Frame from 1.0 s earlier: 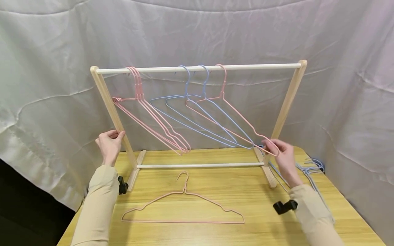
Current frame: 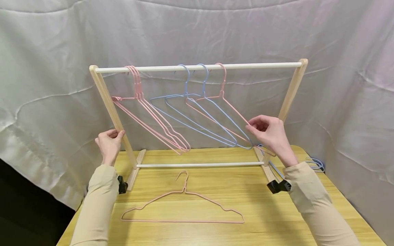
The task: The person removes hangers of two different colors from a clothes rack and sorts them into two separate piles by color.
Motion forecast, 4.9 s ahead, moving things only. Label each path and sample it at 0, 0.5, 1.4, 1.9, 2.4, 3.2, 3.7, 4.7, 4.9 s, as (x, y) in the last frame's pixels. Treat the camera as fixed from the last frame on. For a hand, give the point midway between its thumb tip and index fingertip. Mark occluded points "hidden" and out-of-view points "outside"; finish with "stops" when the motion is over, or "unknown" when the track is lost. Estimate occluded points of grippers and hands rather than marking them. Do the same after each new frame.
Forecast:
pink wire hanger: (227, 115) (228, 115) (231, 108) (235, 111) (239, 121) (235, 141) (224, 159) (195, 189) (190, 194)
right hand: (248, 127) (251, 127) (258, 125) (264, 129) (266, 139) (261, 155) (250, 169) (223, 196) (220, 199)

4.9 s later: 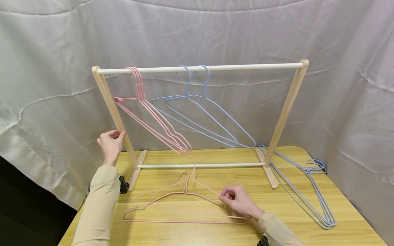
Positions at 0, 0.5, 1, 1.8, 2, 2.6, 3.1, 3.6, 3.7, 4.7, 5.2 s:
pink wire hanger: (191, 195) (185, 204) (185, 207) stops
blue wire hanger: (209, 115) (209, 115) (209, 115) (209, 115) (208, 115) (210, 114) (222, 112) (235, 109) (239, 109) (278, 123) (303, 129)
right hand: (221, 199) (215, 205) (215, 207) (244, 120) (234, 123) (237, 121) (249, 121) (265, 121) (270, 122) (310, 145) (333, 155)

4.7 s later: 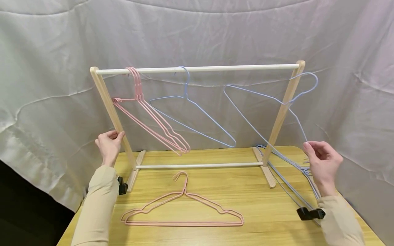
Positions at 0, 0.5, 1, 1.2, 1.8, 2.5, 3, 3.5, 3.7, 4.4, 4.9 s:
blue wire hanger: (276, 123) (299, 129) (322, 131) (329, 134) (322, 148) (304, 172) (300, 180) stops
blue wire hanger: (190, 115) (190, 115) (190, 115) (190, 115) (190, 115) (190, 115) (190, 115) (190, 115) (190, 115) (193, 113) (216, 109)
right hand: (307, 144) (329, 154) (342, 160) (346, 165) (343, 176) (329, 190) (321, 189) (276, 143) (239, 133) (224, 126) (246, 127)

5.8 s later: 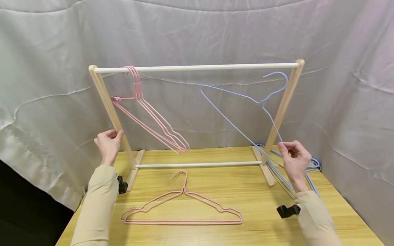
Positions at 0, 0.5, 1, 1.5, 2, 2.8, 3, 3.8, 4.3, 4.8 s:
blue wire hanger: (251, 124) (269, 131) (288, 130) (308, 130) (321, 132) (323, 147) (316, 152) (299, 173) (298, 175) (298, 178)
right hand: (283, 144) (298, 155) (312, 158) (326, 161) (333, 165) (339, 176) (334, 179) (321, 192) stops

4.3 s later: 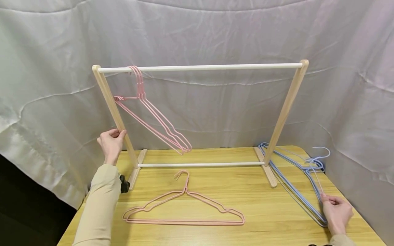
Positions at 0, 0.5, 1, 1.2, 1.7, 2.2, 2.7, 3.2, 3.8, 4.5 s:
pink wire hanger: (153, 115) (153, 115) (153, 115) (153, 115) (153, 115) (153, 115) (154, 115) (155, 114) (157, 109) (164, 107)
right hand: (324, 195) (323, 196) (304, 175) (280, 163) (222, 143) (179, 129) (172, 126) (175, 124) (178, 120) (189, 120)

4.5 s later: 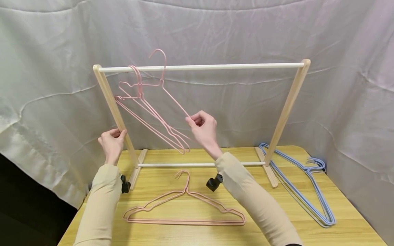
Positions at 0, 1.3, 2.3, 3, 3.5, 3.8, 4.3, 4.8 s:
pink wire hanger: (165, 107) (195, 133) (187, 178) (187, 197) (186, 203) (186, 206) stops
right hand: (189, 120) (221, 145) (218, 176) (218, 193) (218, 199) (218, 201) (206, 166) (171, 129)

